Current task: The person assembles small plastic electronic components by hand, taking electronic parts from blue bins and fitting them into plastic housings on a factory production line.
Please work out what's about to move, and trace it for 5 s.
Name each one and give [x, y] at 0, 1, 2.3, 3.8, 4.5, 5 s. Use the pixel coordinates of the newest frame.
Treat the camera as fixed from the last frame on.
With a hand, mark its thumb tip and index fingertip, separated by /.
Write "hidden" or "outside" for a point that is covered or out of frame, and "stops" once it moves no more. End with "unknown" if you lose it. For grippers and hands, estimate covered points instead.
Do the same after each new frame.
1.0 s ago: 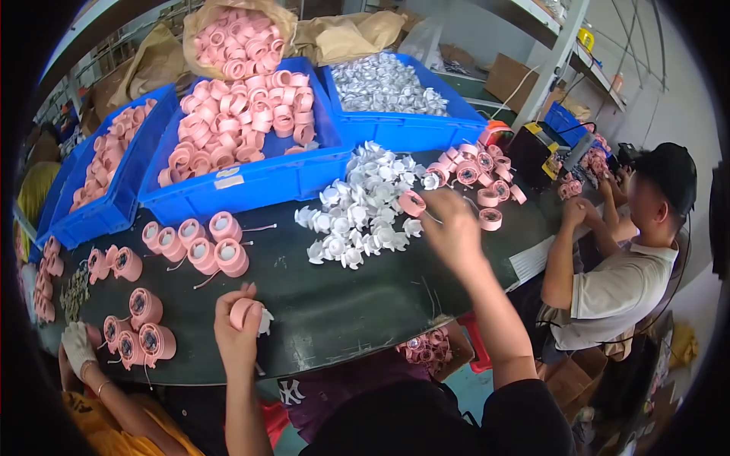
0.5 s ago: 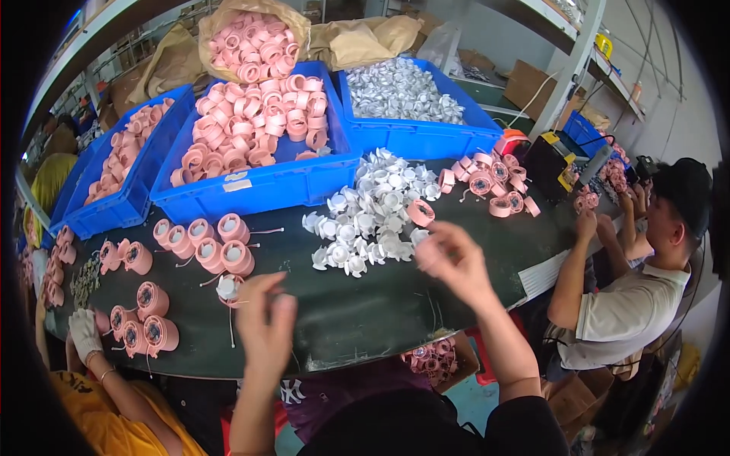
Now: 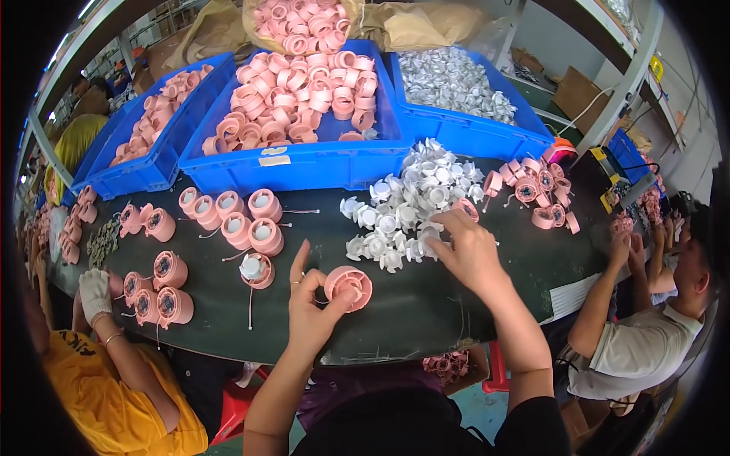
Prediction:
pink round housing with wire: [348, 288] [294, 309] [330, 333] [321, 346] [325, 352] [323, 358]
white plastic fan blade: hidden [376, 304] [355, 332] [352, 339] [355, 342] [346, 346]
left hand: [356, 297]/[337, 294] [271, 301]/[293, 281] [341, 336]/[329, 309] [337, 349]/[321, 316] [348, 359]/[322, 324] [343, 361]/[318, 328]
right hand: [427, 244]/[431, 228] [384, 319]/[367, 298] [361, 347]/[349, 315] [365, 340]/[346, 325] [362, 349]/[345, 328] [357, 355]/[339, 331]

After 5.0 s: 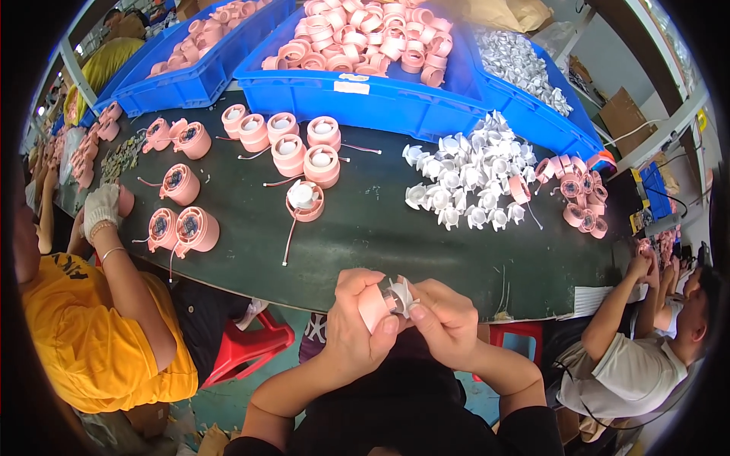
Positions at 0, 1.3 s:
pink round housing with wire: [375, 308] [377, 250]
left hand: [395, 314]/[371, 273] [464, 240]/[465, 216]
right hand: [410, 309]/[398, 279] [565, 197]/[536, 204]

